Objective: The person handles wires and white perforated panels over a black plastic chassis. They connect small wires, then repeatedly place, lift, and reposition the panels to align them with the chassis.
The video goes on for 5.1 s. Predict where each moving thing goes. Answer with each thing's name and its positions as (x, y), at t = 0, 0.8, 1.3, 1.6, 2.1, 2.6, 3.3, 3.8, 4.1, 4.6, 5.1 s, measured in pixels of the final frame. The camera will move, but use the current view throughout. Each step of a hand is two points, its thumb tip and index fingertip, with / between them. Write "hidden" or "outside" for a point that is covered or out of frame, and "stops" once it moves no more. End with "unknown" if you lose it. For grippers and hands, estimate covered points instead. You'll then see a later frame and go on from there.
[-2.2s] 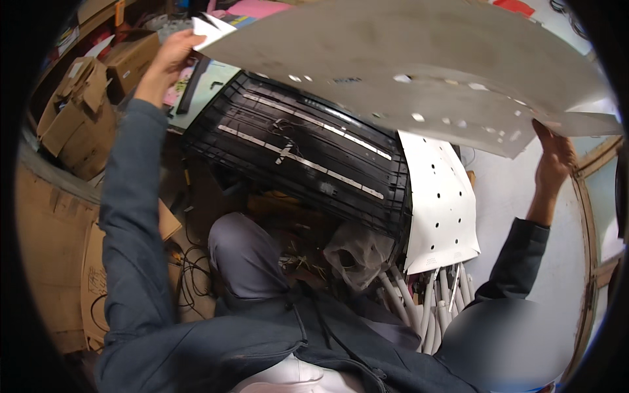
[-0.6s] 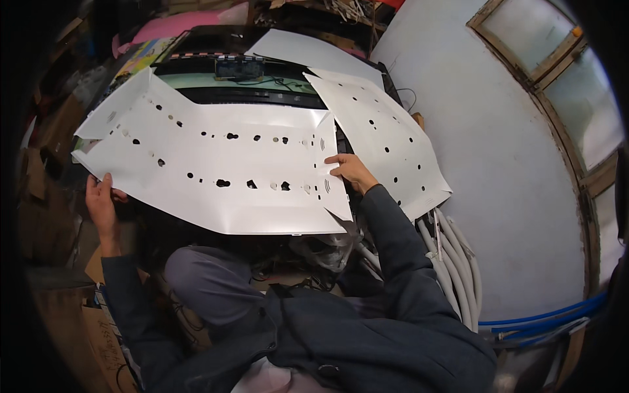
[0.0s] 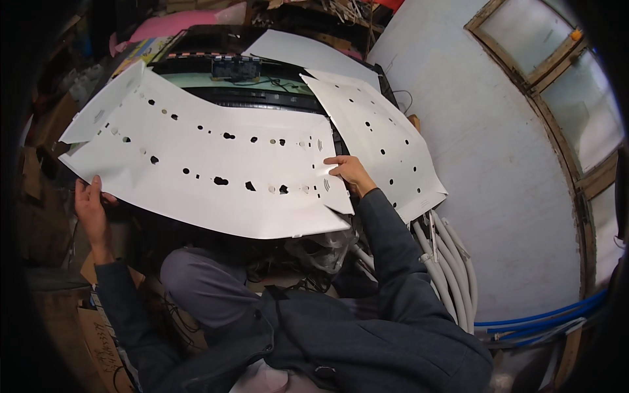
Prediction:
white perforated reflector sheet with folded edges: (222, 159) (232, 154) (231, 153) (230, 153) (230, 147) (230, 149) (226, 151) (222, 145) (216, 144) stops
left hand: (95, 175)/(95, 170) (139, 195)/(137, 191) (132, 188)/(132, 186) (145, 198)/(143, 194) (145, 187)/(145, 181) (149, 187)/(149, 181) (132, 183)/(133, 186) (122, 177)/(123, 175) (118, 170)/(116, 164) (126, 178)/(113, 170) (134, 184)/(128, 171)
right hand: (331, 174)/(324, 163) (347, 161)/(345, 144) (340, 154)/(341, 139) (344, 155)/(347, 142) (347, 158)/(348, 145) (349, 159)/(350, 145) (353, 160)/(353, 143) (348, 163)/(348, 146) (344, 165)/(344, 149) (338, 161)/(339, 147) (338, 168)/(338, 151)

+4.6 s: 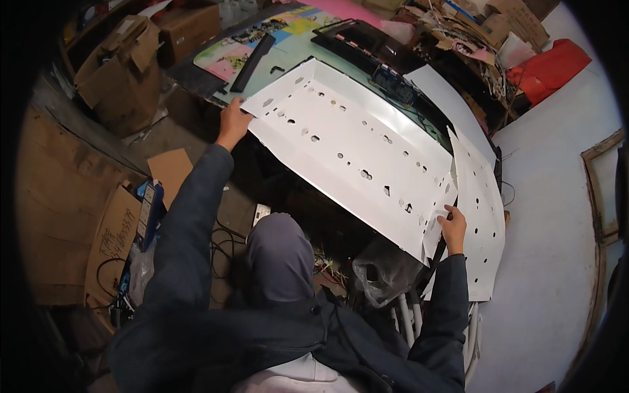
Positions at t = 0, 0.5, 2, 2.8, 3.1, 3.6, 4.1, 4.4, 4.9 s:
left hand: (252, 115)/(243, 99) (259, 126)/(260, 111) (334, 178)/(336, 157) (338, 187)/(347, 167) (348, 216)/(362, 189) (342, 216)/(363, 198) stops
right hand: (439, 219)/(446, 207) (437, 225)/(444, 210) (432, 228)/(440, 215) (433, 233)/(442, 221) (433, 234)/(440, 223) (434, 237)/(438, 229) (402, 218)/(401, 207) (399, 208)/(400, 204) (413, 202)/(411, 203)

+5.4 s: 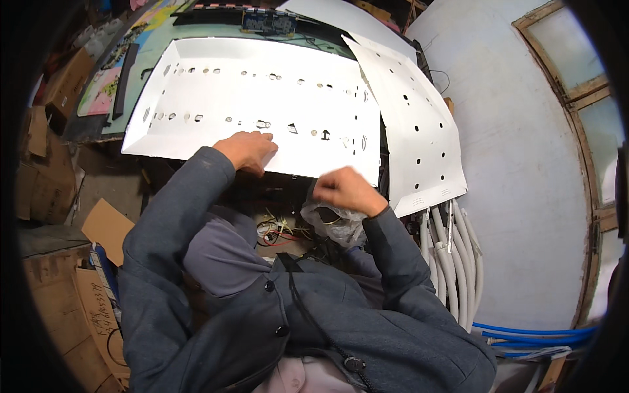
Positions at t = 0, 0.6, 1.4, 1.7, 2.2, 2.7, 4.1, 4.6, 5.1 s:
left hand: (255, 175)/(271, 150) (257, 171)/(269, 151) (257, 173)/(270, 152) (260, 171)/(266, 158) (263, 172)/(269, 157) (264, 171)/(269, 157) (189, 113)/(189, 113) (168, 134)/(170, 135) (190, 116)/(187, 117)
right hand: (322, 192)/(321, 188) (351, 137)/(355, 138) (315, 132)/(316, 128) (317, 132)/(319, 132) (318, 132)/(319, 129) (323, 137)/(318, 134) (303, 231)/(304, 223) (303, 236)/(302, 227) (303, 237)/(304, 228)

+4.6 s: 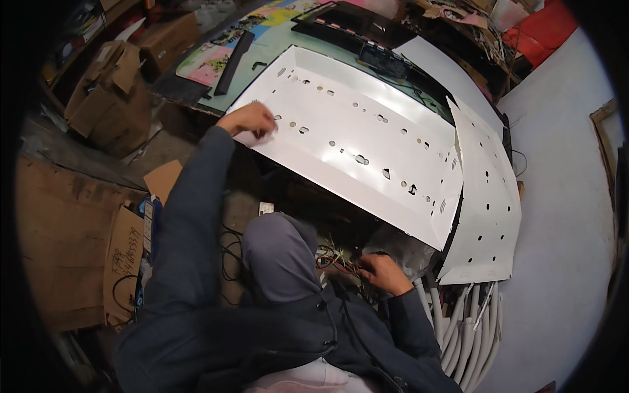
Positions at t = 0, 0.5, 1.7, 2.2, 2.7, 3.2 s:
left hand: (269, 132)/(270, 133) (294, 124)/(290, 124) (259, 126)/(254, 123) (265, 113)/(260, 113) (265, 107)/(263, 109) (260, 121)/(256, 129)

